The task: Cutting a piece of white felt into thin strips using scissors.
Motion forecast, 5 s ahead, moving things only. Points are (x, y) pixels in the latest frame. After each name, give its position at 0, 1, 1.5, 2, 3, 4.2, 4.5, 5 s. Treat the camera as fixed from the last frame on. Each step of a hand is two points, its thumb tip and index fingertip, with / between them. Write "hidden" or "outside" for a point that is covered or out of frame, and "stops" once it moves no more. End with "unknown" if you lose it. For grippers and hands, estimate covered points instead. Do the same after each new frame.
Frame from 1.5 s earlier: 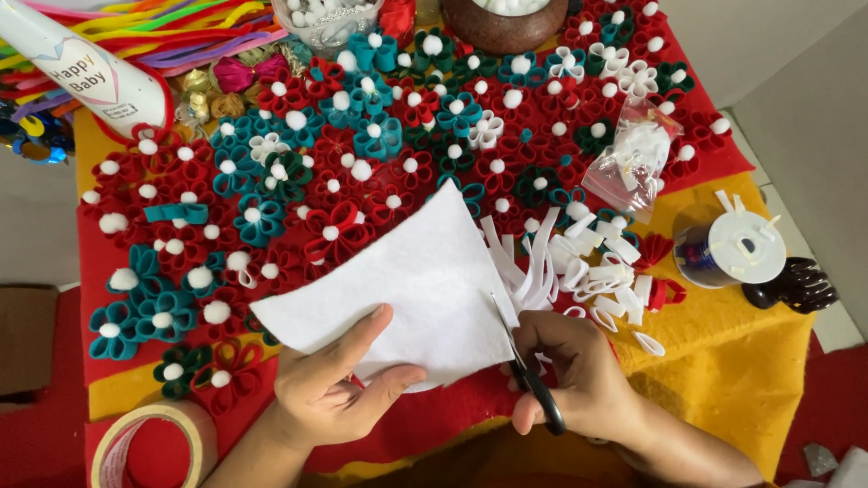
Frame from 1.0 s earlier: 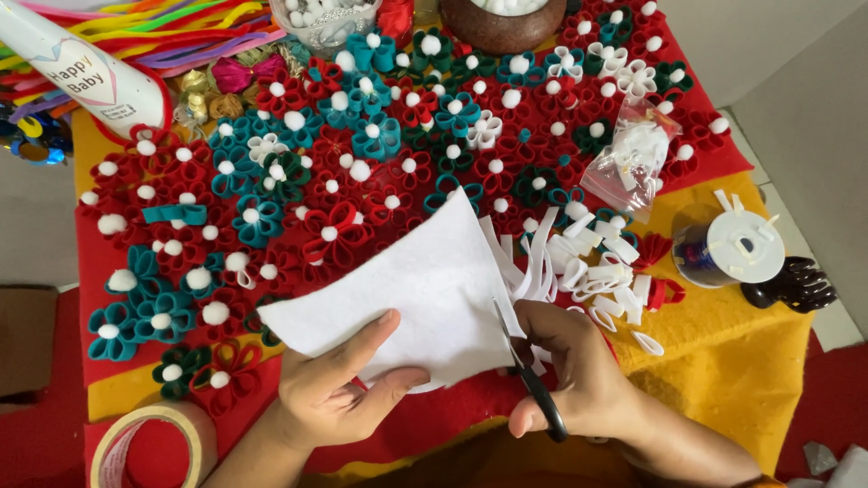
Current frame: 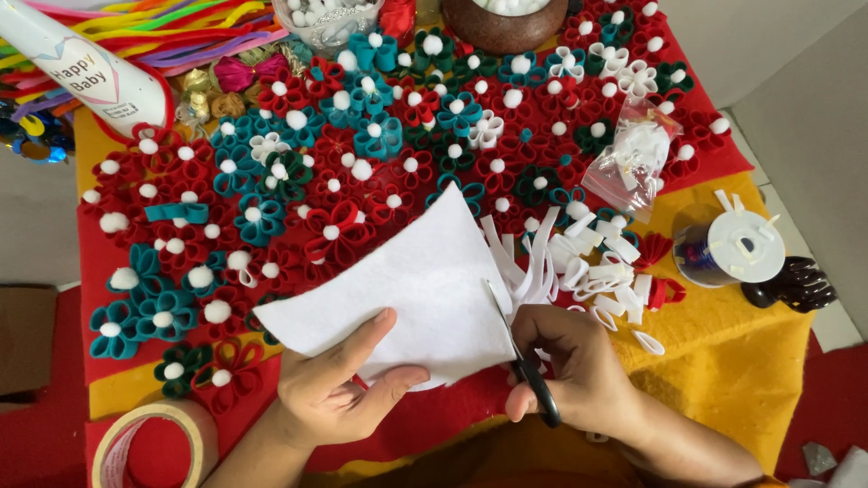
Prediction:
white felt sheet: (404, 298) (409, 306) (412, 312) (411, 314) (416, 321) (417, 318) (421, 321) (422, 323)
left hand: (424, 370)/(387, 320) (426, 378)/(392, 329) (425, 382)/(394, 333) (425, 387)/(396, 335) (430, 396)/(406, 341) (427, 394)/(395, 330) (429, 397)/(400, 331) (432, 399)/(402, 335)
right hand: (517, 409)/(526, 369) (517, 404)/(526, 365) (527, 409)/(529, 364) (521, 407)/(518, 357) (518, 398)/(508, 351) (531, 396)/(506, 350) (532, 400)/(503, 346) (524, 395)/(500, 342)

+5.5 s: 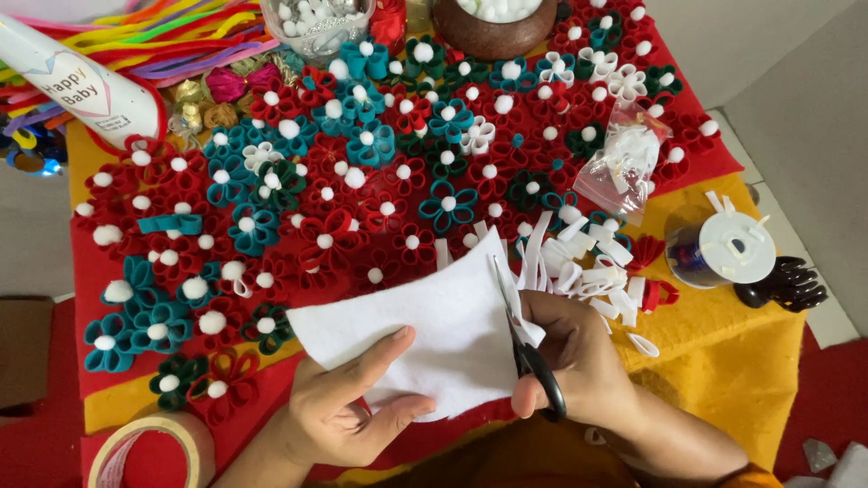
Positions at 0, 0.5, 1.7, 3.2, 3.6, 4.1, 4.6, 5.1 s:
white felt sheet: (426, 328) (428, 328) (433, 333) (358, 279) (291, 259) (327, 277) stops
black-handled scissors: (519, 346) (520, 341) (527, 335) (606, 297) (474, 359) (479, 353) stops
curved white felt strips: hidden hidden hidden (528, 207) (528, 207) (528, 207) (528, 207) (541, 228)
left hand: (431, 400)/(403, 336) (433, 400)/(405, 333) (438, 400)/(418, 326) (369, 342)/(340, 287) (318, 318)/(260, 270) (342, 332)/(307, 289) stops
right hand: (535, 398)/(500, 345) (533, 390)/(509, 345) (544, 392)/(493, 317) (564, 347)/(609, 262) (471, 371)/(485, 365) (489, 370)/(490, 358) (528, 281)/(529, 278) (538, 267)/(547, 259)

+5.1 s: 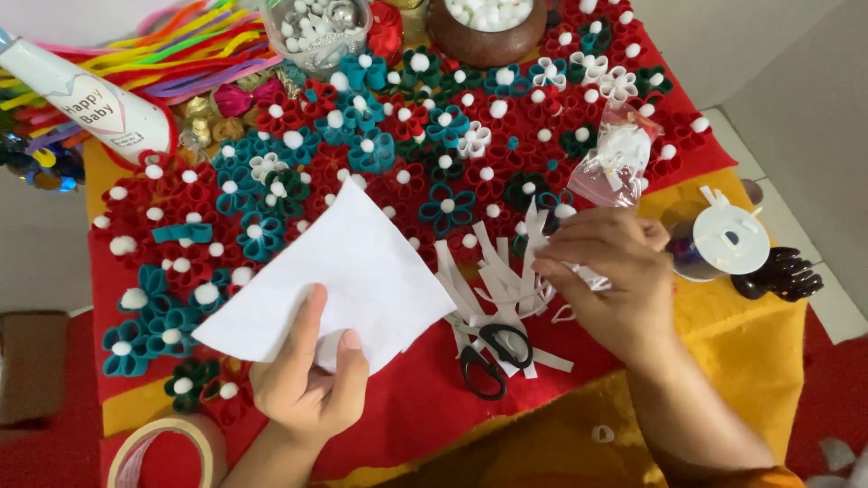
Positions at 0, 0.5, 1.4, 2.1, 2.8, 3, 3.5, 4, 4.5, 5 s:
white felt sheet: (334, 282) (339, 283) (352, 285) (360, 286) (383, 284) (367, 269) (382, 268) (324, 269) (348, 271) (383, 278)
black-handled scissors: (480, 346) (480, 346) (480, 346) (480, 346) (480, 346) (480, 346) (477, 348) (490, 337) (536, 366) (522, 373)
curved white felt strips: (534, 228) (748, 220) hidden hidden hidden hidden hidden hidden hidden hidden
thin white felt strip: hidden hidden (595, 231) (740, 215) hidden hidden hidden hidden hidden hidden
left hand: (342, 334)/(315, 295) (343, 336)/(320, 298) (351, 331)/(337, 293) (356, 328)/(344, 293) (385, 338)/(362, 271) (389, 334)/(349, 267) (398, 321)/(376, 288) (358, 326)/(314, 299) (370, 343)/(324, 285) (416, 366)/(363, 294)
right hand: (533, 266)/(541, 258) (768, 213)/(789, 205) (591, 240)/(625, 235) (762, 206)/(776, 207) unknown

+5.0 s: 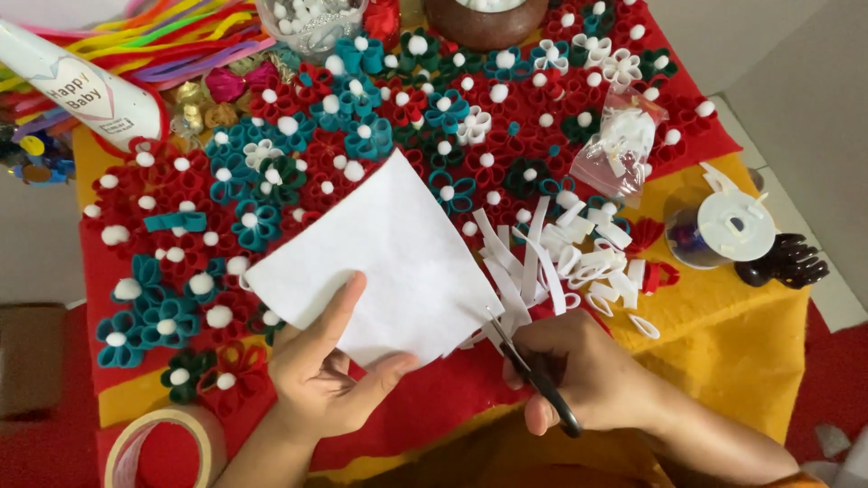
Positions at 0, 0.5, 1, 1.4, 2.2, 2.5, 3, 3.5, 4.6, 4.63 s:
white felt sheet: (380, 267) (382, 270) (377, 271) (380, 276) (384, 284) (386, 287) (386, 287) (383, 290) stops
black-handled scissors: (522, 363) (515, 357) (512, 354) (513, 357) (513, 357) (512, 358) (508, 358) (504, 365) stops
left hand: (414, 358)/(358, 283) (418, 361)/(362, 291) (413, 362)/(358, 294) (419, 365)/(363, 297) (419, 372)/(367, 308) (420, 375)/(372, 315) (421, 375)/(372, 317) (413, 362)/(362, 316) (416, 372)/(365, 327) (417, 372)/(365, 328)
right hand: (539, 413)/(521, 392) (534, 405)/(519, 391) (531, 409)/(523, 390) (536, 408)/(525, 392) (527, 409)/(521, 390) (528, 406)/(521, 392) (512, 404)/(511, 390) (516, 422)/(509, 395) (509, 423)/(506, 395) (509, 424)/(505, 395)

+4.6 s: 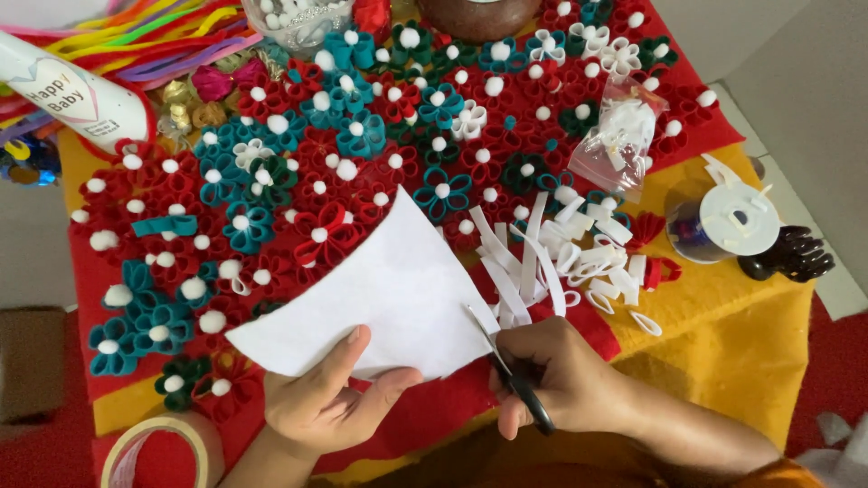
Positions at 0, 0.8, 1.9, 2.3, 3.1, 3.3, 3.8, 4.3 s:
white felt sheet: (377, 297) (384, 307) (381, 306) (393, 315) stops
left hand: (415, 373)/(360, 330) (417, 379)/(370, 337) (416, 381)/(366, 336) (424, 392)/(375, 347) stops

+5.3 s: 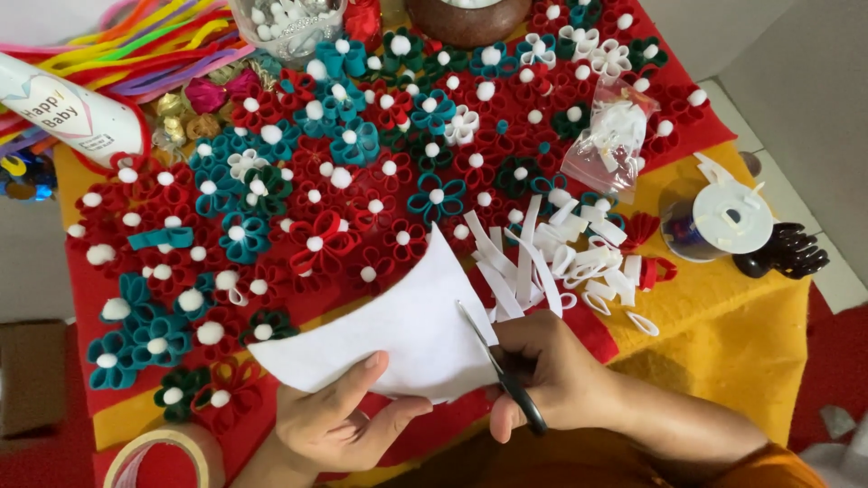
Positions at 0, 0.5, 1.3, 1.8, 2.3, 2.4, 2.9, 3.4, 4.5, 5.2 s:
white felt sheet: (397, 327) (398, 327) (404, 330) (402, 325) (404, 325) (408, 328) (416, 332) (414, 332) (416, 332) (422, 336)
black-handled scissors: (499, 369) (501, 371) (503, 377) (495, 364) (499, 362) (504, 366) (508, 364) (506, 361) (508, 356) (516, 358)
left hand: (426, 403)/(378, 356) (425, 403)/(376, 354) (427, 407)/(379, 358) (427, 401)/(380, 351) (426, 400)/(383, 349) (428, 401)/(385, 349) (431, 403)/(391, 351) (431, 402)/(389, 352) (431, 398)/(394, 344) (434, 397)/(399, 343)
right hand: (506, 426)/(519, 383) (511, 429)/(523, 387) (506, 437)/(502, 384) (498, 421)/(505, 377) (506, 423)/(506, 377) (511, 427)/(497, 380) (514, 425)/(519, 367) (517, 422)/(526, 370) (521, 421)/(524, 371) (532, 425)/(526, 369)

